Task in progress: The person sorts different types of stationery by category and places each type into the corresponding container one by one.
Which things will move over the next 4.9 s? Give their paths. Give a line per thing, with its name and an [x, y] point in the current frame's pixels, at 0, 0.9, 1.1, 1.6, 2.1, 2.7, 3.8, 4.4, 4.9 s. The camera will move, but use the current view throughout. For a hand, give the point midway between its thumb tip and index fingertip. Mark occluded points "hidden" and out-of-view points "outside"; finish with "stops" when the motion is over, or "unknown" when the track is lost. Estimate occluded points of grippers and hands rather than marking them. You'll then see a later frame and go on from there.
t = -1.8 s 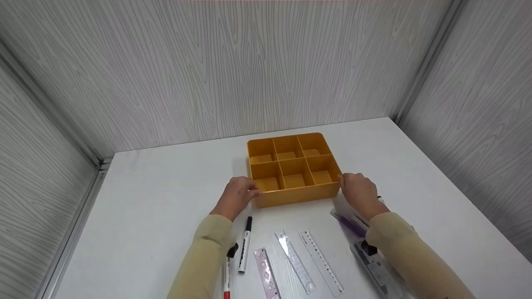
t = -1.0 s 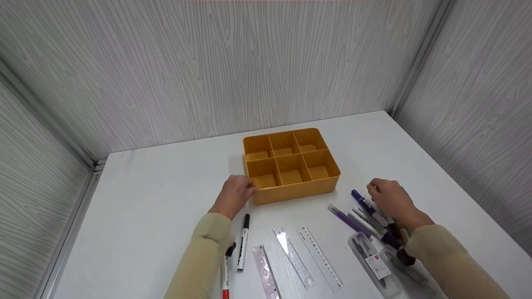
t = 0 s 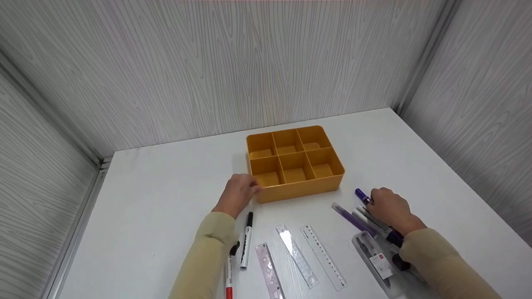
white marker with violet cap: [367, 201] [351, 165] [338, 165] [323, 171] stops
white marker with black cap: [376, 206] [376, 206] [376, 206] [376, 206] [376, 206] hidden [384, 207] [379, 199] [359, 171]
right hand: [366, 200] [351, 165] [339, 163] [324, 168] [320, 170] [350, 169] [387, 211] [383, 201] [366, 174]

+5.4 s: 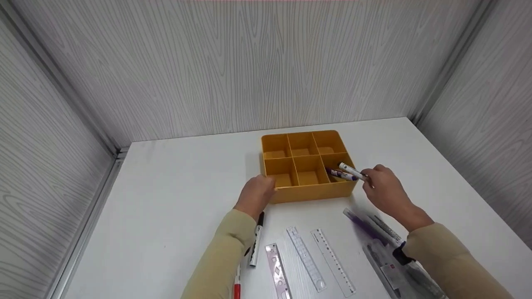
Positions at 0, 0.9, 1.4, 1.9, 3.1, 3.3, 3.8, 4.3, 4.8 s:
white marker with black cap: [354, 172] [338, 176] stops
white marker with dark purple cap: [386, 228] hidden hidden hidden [388, 228] [387, 227] [386, 221] [384, 185] [350, 171]
right hand: [359, 174] [340, 176] [342, 173] [341, 174] [390, 232] [391, 232] [390, 222] [389, 189] [357, 173]

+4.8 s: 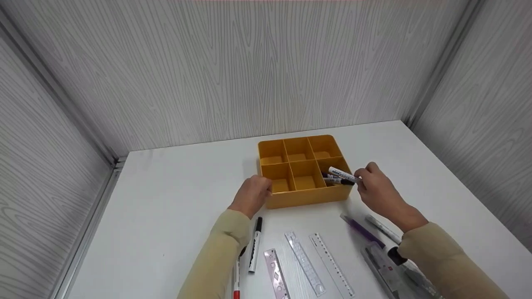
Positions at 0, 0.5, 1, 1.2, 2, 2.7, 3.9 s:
white marker with dark purple cap: [346, 175] [335, 179] stops
white marker with dark brown cap: [387, 232] [387, 232] [387, 232] [387, 232] [380, 230] [378, 196] [345, 174]
right hand: [353, 176] [338, 176] [340, 178] [350, 179] [378, 227] [375, 194] [348, 171]

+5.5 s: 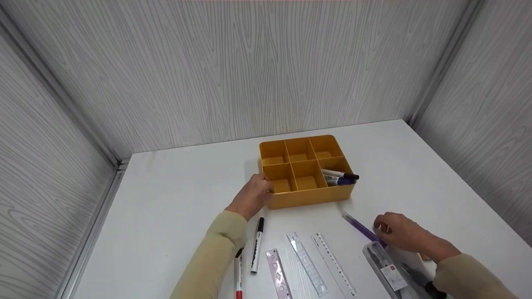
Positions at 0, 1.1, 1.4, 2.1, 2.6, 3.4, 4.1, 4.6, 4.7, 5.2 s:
translucent purple pen: [364, 230] [361, 229] [365, 220] [348, 172] [338, 176] [336, 179] stops
right hand: [370, 227] [365, 232] [368, 221] [356, 175] [342, 172] [338, 179] [381, 182] [410, 203] [411, 210] [408, 225]

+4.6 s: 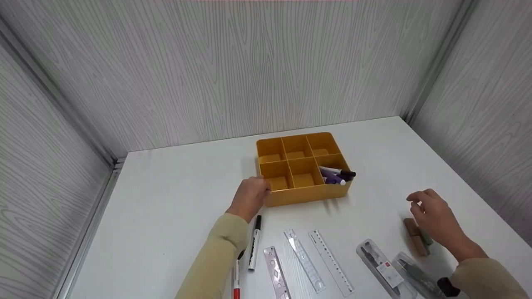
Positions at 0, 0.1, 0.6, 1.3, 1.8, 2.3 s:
brown eraser: [411, 227] [411, 227] [410, 224] [408, 214] [397, 191] [342, 177]
right hand: [406, 199] [407, 206] [404, 221] [400, 208] [387, 186] [335, 173]

